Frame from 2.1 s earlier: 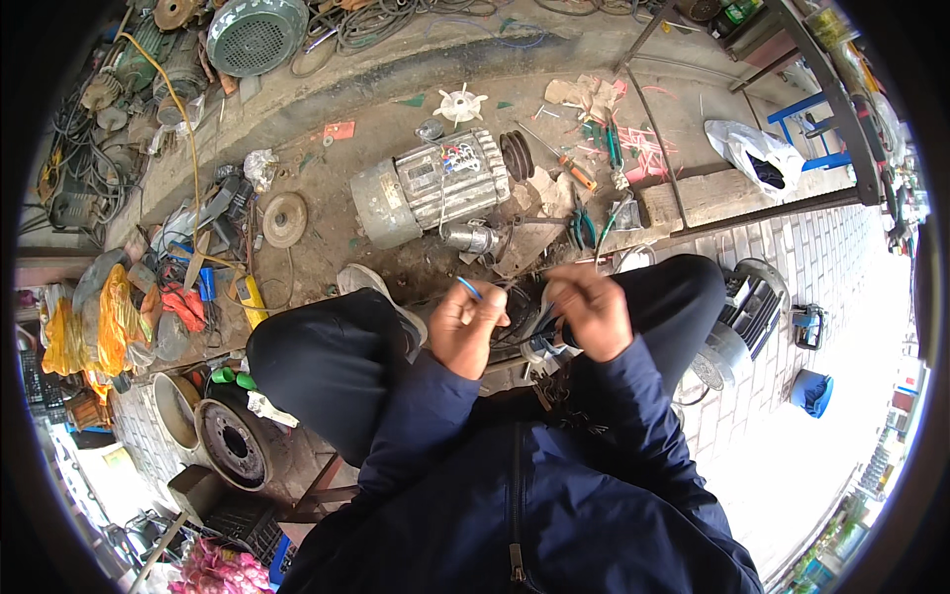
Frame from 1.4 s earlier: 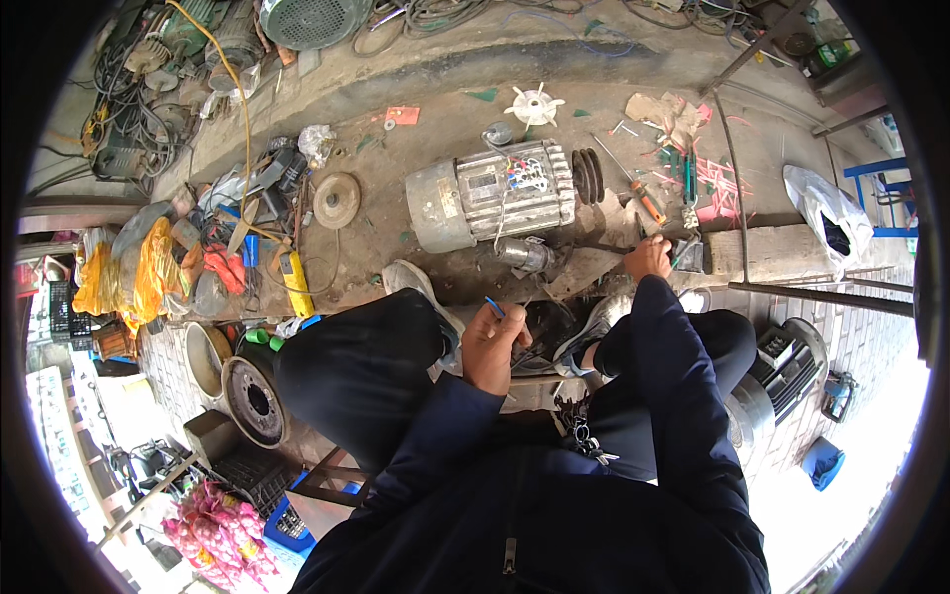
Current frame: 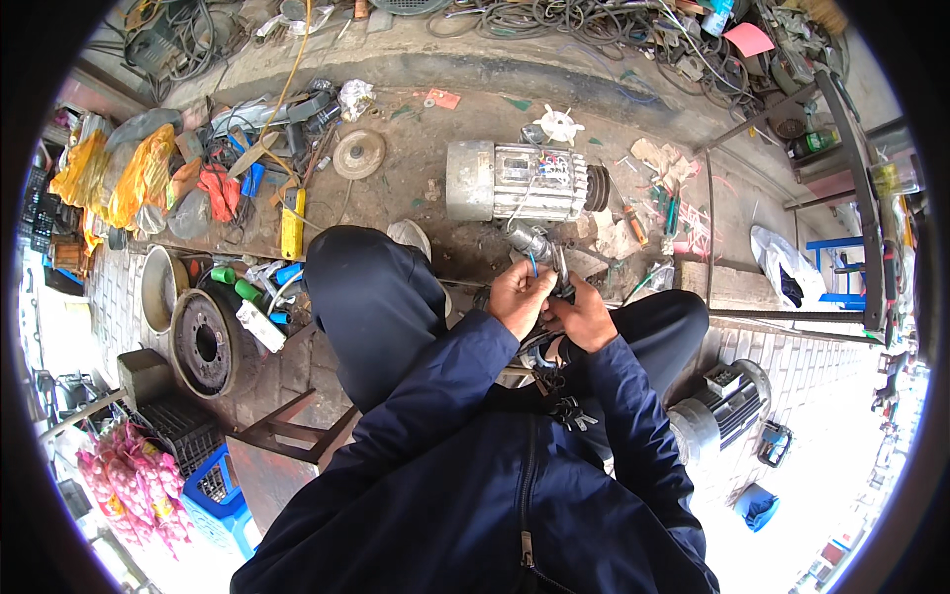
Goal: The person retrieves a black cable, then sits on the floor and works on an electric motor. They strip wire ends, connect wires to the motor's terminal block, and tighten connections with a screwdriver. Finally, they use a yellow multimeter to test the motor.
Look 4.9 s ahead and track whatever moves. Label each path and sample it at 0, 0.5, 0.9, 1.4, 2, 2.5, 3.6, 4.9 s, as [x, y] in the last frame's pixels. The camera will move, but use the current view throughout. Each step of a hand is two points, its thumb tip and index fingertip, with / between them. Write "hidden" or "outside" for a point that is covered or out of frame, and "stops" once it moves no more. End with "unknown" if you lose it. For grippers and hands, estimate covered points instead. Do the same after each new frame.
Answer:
black power cable with blue wire end: [534, 275] [531, 274] [527, 271] [549, 306] [512, 270] [515, 277] [496, 283] [536, 295]
green-handled scissors: [564, 282] [560, 285] [552, 280] [546, 288] [540, 297] [539, 290] [526, 297] [570, 288]
left hand: [553, 273]/[551, 278] [548, 274]/[546, 277] [542, 273]/[538, 277] [552, 302]/[545, 307] [528, 268]/[528, 275] [528, 276]/[526, 284] [520, 291]/[517, 297] [538, 291]/[538, 287]
right hand: [548, 302]/[545, 283] [553, 298]/[558, 277] [542, 293]/[553, 281] [541, 304]/[550, 309] [524, 310]/[535, 293] [528, 303]/[535, 288] [521, 293]/[533, 288] [554, 283]/[552, 286]

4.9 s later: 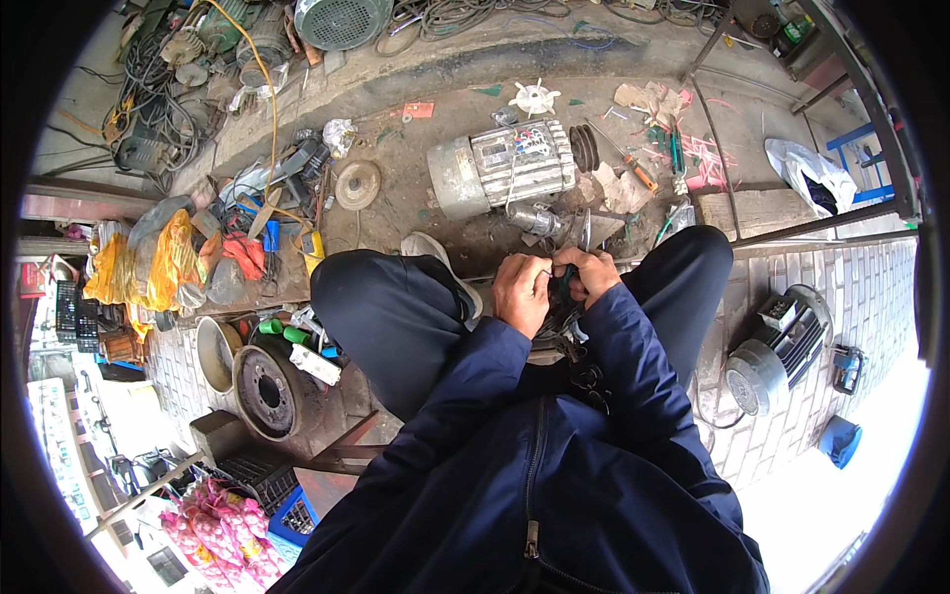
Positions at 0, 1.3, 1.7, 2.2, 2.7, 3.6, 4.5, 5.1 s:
black power cable with blue wire end: [543, 272] [540, 261] [537, 257] [544, 271] [543, 272] [539, 282] [511, 251] [551, 254]
green-handled scissors: [579, 255] [562, 274] [562, 269] [565, 270] [563, 272] [543, 266] hidden hidden
left hand: [545, 267]/[543, 263] [536, 256]/[549, 267] [540, 257]/[550, 269] [554, 270]/[558, 282] [553, 273]/[560, 284] [543, 294]/[550, 305] [524, 252]/[531, 259] [562, 267]/[560, 279]
right hand: [562, 255]/[561, 258] [564, 304]/[551, 287] [567, 302]/[551, 283] [560, 296]/[551, 283] [550, 287]/[555, 273] [538, 282]/[549, 278] [595, 233]/[588, 211] [582, 286]/[585, 277]

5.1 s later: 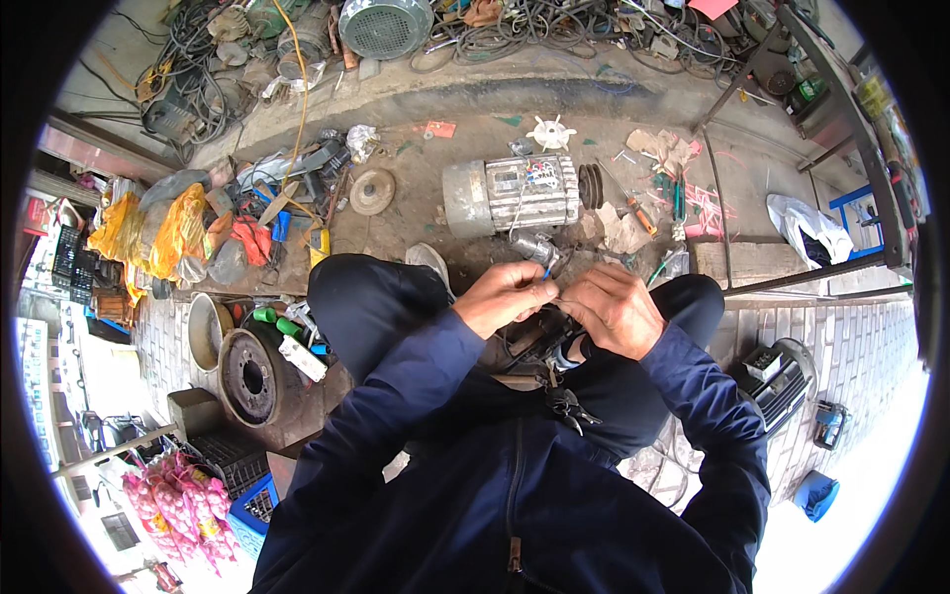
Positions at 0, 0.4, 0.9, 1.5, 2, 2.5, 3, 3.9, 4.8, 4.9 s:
black power cable with blue wire end: [545, 276] [565, 278] [563, 226] [558, 213] [561, 203] [538, 205] [536, 199] stops
orange and black screwdriver: [637, 209] [637, 209] [637, 209] [637, 209] [637, 209] [637, 209] [637, 209] [637, 209] [649, 193] [654, 197]
left hand: [554, 290]/[551, 301] [581, 289]/[570, 283] [576, 239]/[566, 244] [572, 224]/[560, 219] [572, 216]/[559, 220] [546, 210]/[539, 214] [540, 199]/[533, 195] stops
right hand: [570, 310]/[574, 301] [605, 292]/[602, 312] [594, 269]/[604, 241] [600, 231]/[593, 238] [583, 219]/[586, 221] [561, 203]/[564, 206] [557, 180]/[564, 183] [642, 180]/[645, 184] [663, 210]/[669, 204] [669, 208]/[674, 205]

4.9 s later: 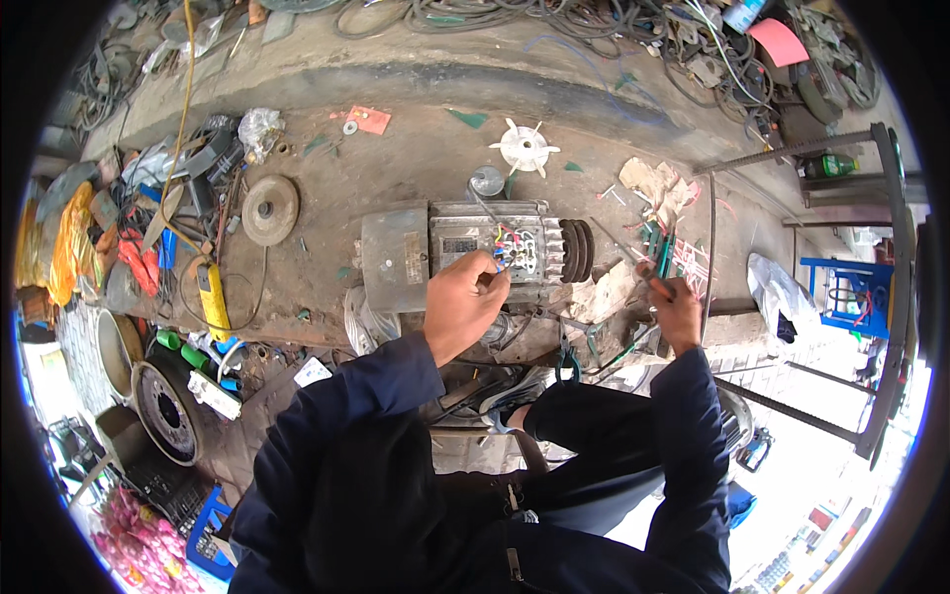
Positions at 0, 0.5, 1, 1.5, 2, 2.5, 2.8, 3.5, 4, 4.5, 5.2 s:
orange and black screwdriver: [649, 276] [666, 306] [621, 283] [620, 270] [622, 244] [592, 296] [584, 277] [586, 259] [591, 267] [596, 271] [586, 269]
right hand: [659, 286]/[666, 281] [703, 328]/[731, 297] [652, 299]/[673, 268] [656, 269]/[674, 248] [654, 220]/[678, 210] [627, 316]/[626, 293] [630, 277]/[625, 233] [645, 255]/[632, 227] [648, 274]/[632, 238] [658, 281]/[647, 245] [636, 282]/[639, 241]

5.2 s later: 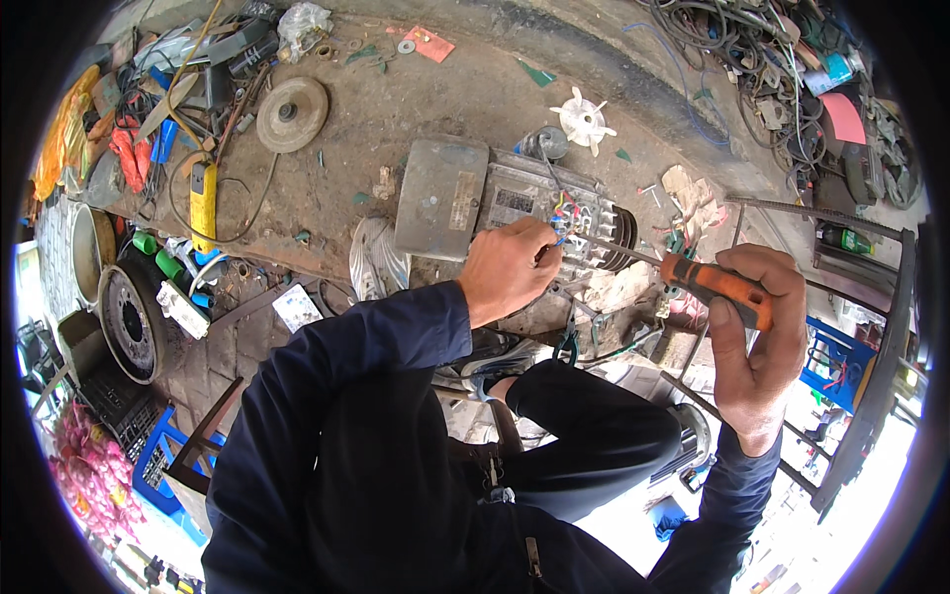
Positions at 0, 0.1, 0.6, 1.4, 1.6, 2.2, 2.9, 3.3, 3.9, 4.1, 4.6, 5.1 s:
black power cable with blue wire end: [546, 251] [547, 251] [548, 249] [554, 246] [554, 246] [555, 245] [557, 248] [567, 251] stops
orange and black screwdriver: [684, 273] [686, 270] [624, 258] [597, 258] [599, 256] [601, 255] [597, 258] [602, 258] [598, 255] [601, 251] [603, 250] [735, 301]
left hand: [551, 249]/[545, 245] [552, 250]/[546, 246] [552, 250]/[549, 245] [552, 252]/[549, 245] [552, 251]/[548, 246] [553, 252]/[548, 247] [553, 255]/[551, 249] [565, 265]/[561, 255] [569, 268]/[561, 274] [576, 266]/[564, 271] stops
right hand: [720, 299]/[737, 263] [733, 297]/[752, 262] [629, 250]/[614, 231] [579, 243]/[586, 232] [580, 243]/[585, 233] [585, 245]/[585, 223] [583, 247]/[584, 231] [583, 245]/[585, 233] [581, 243]/[586, 235] [582, 240]/[586, 233] [585, 241]/[589, 232] [839, 283]/[842, 245]

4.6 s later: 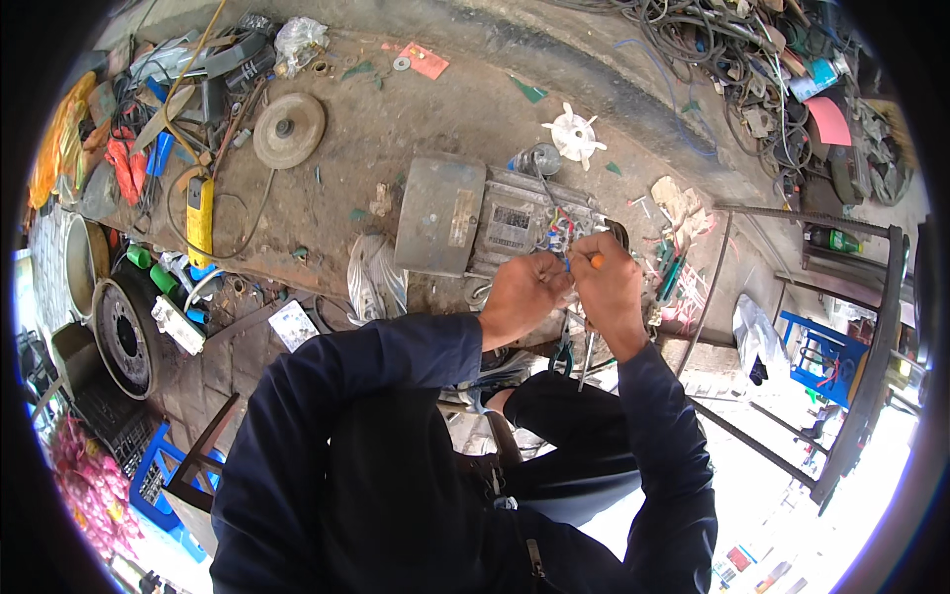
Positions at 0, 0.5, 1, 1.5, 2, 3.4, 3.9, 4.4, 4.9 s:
orange and black screwdriver: [597, 263] [725, 307] [683, 272] [678, 270] [673, 283] [675, 286] [674, 285] [677, 281] [680, 275]
right hand: [578, 254]/[582, 245] [824, 285]/[826, 249] [783, 241]/[778, 212] [746, 240]/[759, 215] [695, 298]/[722, 276] [696, 296]/[729, 269] [692, 290]/[730, 266] [694, 303]/[726, 272] [695, 284]/[730, 270]

